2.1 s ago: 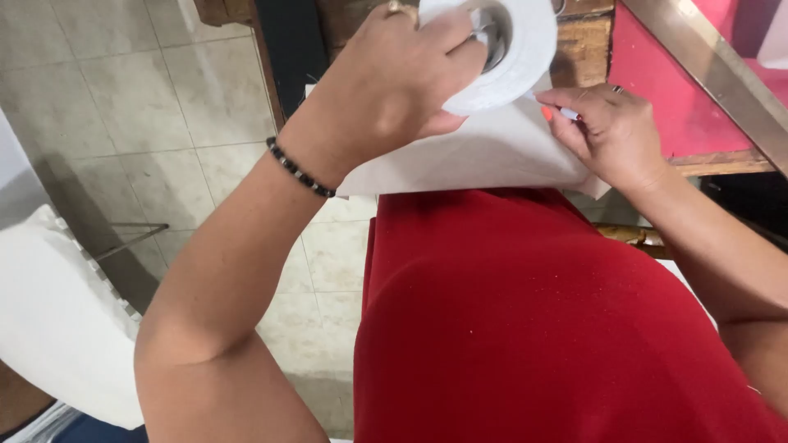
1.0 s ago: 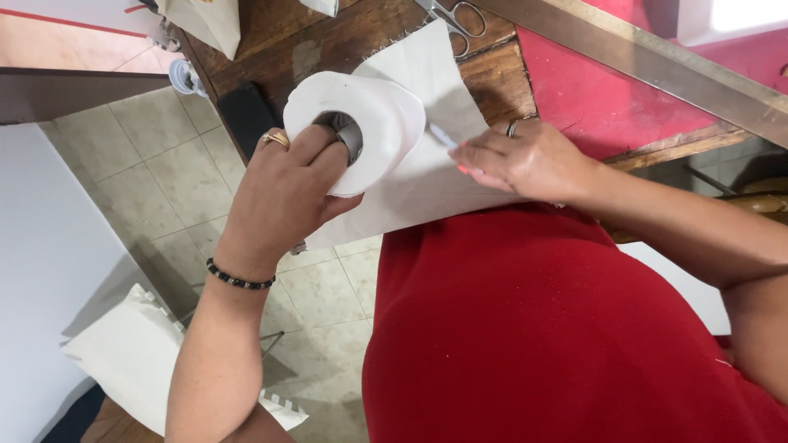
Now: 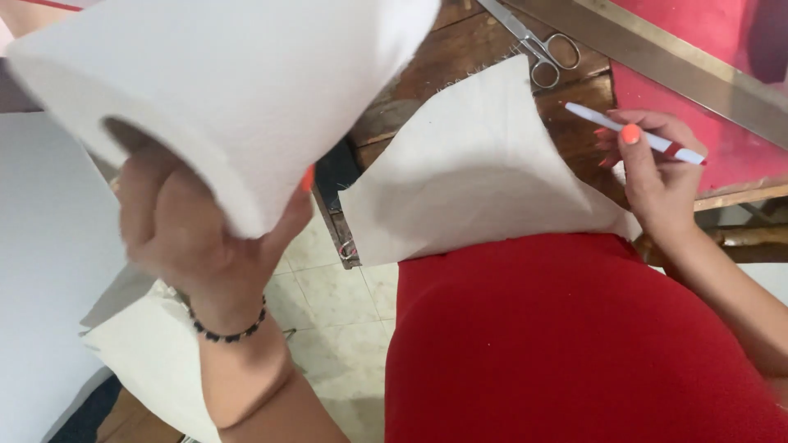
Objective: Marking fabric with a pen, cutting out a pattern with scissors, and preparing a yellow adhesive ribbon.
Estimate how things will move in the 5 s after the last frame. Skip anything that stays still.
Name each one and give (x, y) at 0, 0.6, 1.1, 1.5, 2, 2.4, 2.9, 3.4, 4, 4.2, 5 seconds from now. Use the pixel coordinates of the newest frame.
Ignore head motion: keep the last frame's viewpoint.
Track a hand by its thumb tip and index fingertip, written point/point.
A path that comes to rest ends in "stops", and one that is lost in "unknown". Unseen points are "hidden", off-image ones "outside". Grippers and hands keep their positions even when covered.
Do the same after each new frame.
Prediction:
white paper towel roll: (222, 98) (264, 125) (272, 114) hidden hidden hidden outside stops
white pen: (634, 133) (457, 160) (529, 111) outside outside stops
metal scissors: (529, 41) (529, 41) (529, 41) (529, 41) (519, 41) (533, 44) (579, 53) (447, 165) (312, 330) (327, 239) (630, 176)
large plain cream fabric piece: (474, 178) (474, 178) (474, 178) (474, 178) (474, 178) (484, 172) (478, 169) (495, 209) (350, 301) (246, 258) (465, 124)
left hand: (305, 172)/(205, 152) (320, 188)/(257, 196) (313, 170)/(265, 175) unknown
right hand: (627, 128)/(620, 121) (445, 162)/(444, 157) (511, 109)/(513, 99) outside (561, 73)/(551, 37) (566, 82)/(570, 50) (554, 131)/(565, 105) (485, 183)/(480, 151) (355, 336)/(342, 316) (365, 296)/(368, 271) (569, 199)/(597, 205)

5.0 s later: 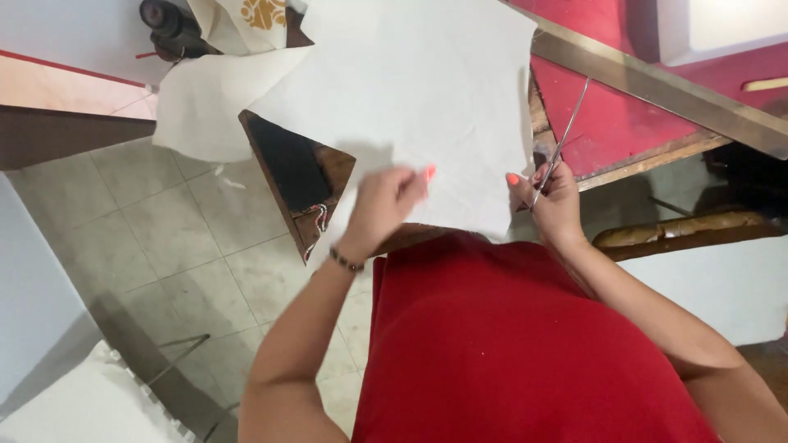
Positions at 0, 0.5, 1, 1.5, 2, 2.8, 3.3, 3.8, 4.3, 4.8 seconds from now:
metal scissors: (560, 145) (567, 140) (581, 136) (615, 58) (616, 52) stops
large plain cream fabric piece: (412, 111) (396, 97) stops
cream fabric with yellow butterfly print: (246, 20) (246, 20) outside outside (481, 139) (527, 152) (501, 163) (519, 156) (531, 125) (530, 139)
left hand: (428, 180)/(423, 195) (463, 245)/(464, 243) outside outside (356, 109)/(363, 82) (433, 170)/(431, 139) (442, 219)/(503, 213) (465, 214)/(479, 224) (478, 198)/(483, 203) (478, 209)/(485, 203)
right hand: (514, 174)/(539, 178) (527, 179)/(549, 179) (543, 170)/(576, 165) (624, 102)/(644, 85) (585, 132)/(598, 143) (522, 191)/(545, 212) (399, 132)/(424, 157) (419, 55)/(431, 70) (384, 112)/(394, 129) (608, 196)/(580, 169)

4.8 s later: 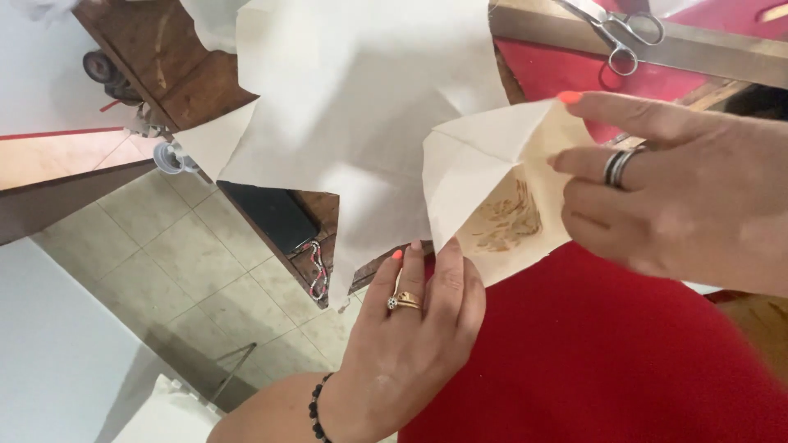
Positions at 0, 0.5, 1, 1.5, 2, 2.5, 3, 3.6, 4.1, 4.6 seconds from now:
metal scissors: (606, 25) (606, 25) (606, 25) (606, 25) (589, 18) (598, 13) (614, 13) (575, 194) (557, 247) (478, 278)
large plain cream fabric piece: (363, 111) (363, 111) (363, 111) (363, 111) (363, 111) (407, 125) (406, 134) (399, 137) (376, 132) (375, 108)
cream fabric with yellow butterfly print: (499, 185) (508, 187) (508, 203) (432, 80) hidden hidden hidden hidden hidden outside
left hand: (454, 280)/(461, 270) (459, 283)/(458, 269) (453, 289)/(461, 280) (321, 98)/(335, 54) (318, 163)/(309, 143) (480, 225)/(488, 239) (484, 230)/(487, 241) (485, 231)/(482, 206) (441, 235)/(457, 245) (446, 268)/(448, 259)
right hand: (602, 223)/(565, 194) (611, 160)/(545, 151) (614, 149)/(582, 167) outside (616, 67)/(620, 33) (628, 44)/(630, 11) (653, 57)/(667, 32) (608, 233)/(614, 219) (567, 295)/(574, 298) (463, 317)/(467, 312)

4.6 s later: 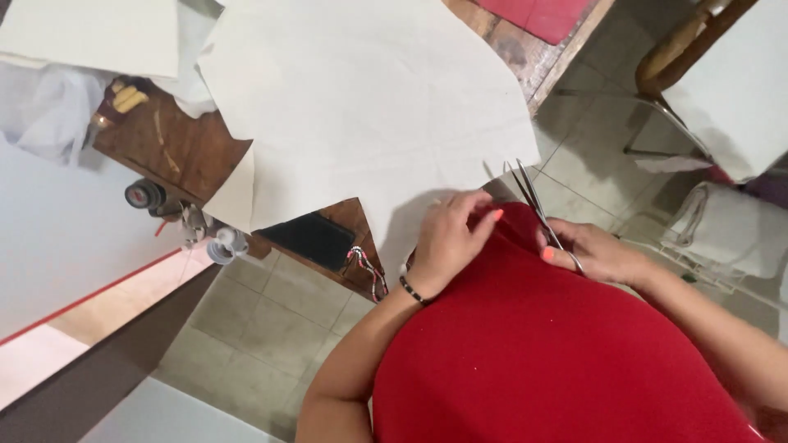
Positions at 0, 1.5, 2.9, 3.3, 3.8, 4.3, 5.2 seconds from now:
metal scissors: (538, 212) (518, 199) (523, 190) (520, 185) (520, 187) (499, 178) (508, 168)
left hand: (497, 211)/(495, 202) (477, 179)/(477, 181) (477, 192)/(479, 191) (479, 191)/(481, 190) (476, 189)/(479, 184) (480, 198)/(481, 189) (471, 183)/(482, 176)
right hand: (541, 257)/(545, 253) (508, 239)/(528, 235) (517, 229)/(537, 224) (517, 227)/(539, 220) (513, 226)/(533, 224) (467, 216)/(473, 222) (467, 193)/(467, 206)

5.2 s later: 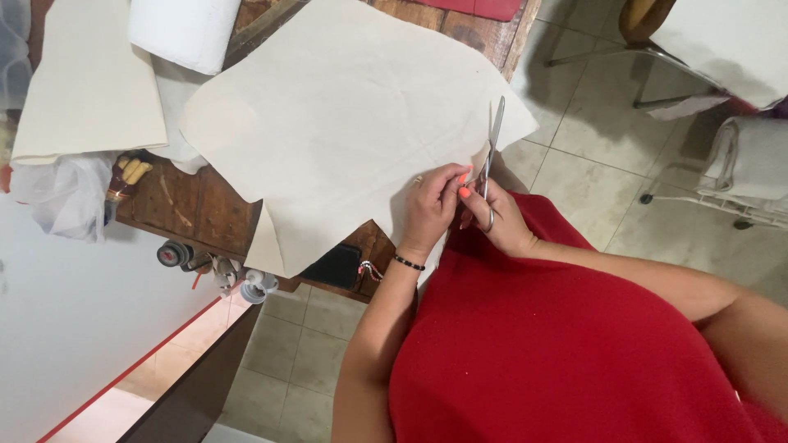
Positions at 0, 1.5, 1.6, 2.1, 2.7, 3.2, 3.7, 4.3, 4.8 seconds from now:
metal scissors: (490, 154) (490, 158) (488, 157) (488, 160) (564, 75) outside outside stops
large plain cream fabric piece: (351, 129) (355, 127) (355, 122) (359, 122) (352, 137) (341, 147) stops
left hand: (460, 176)/(469, 168) (457, 177)/(463, 168) (458, 176)/(462, 167) (454, 180)/(463, 168) (451, 189)/(415, 149) (439, 172)/(403, 136) (425, 112)/(371, 101) (356, 129)/(305, 120) (338, 112)/(296, 102)
right hand: (459, 187)/(463, 200) (460, 188)/(464, 201) (462, 189)/(467, 202) (463, 191)/(469, 204) (565, 129)/(589, 92) outside outside outside outside

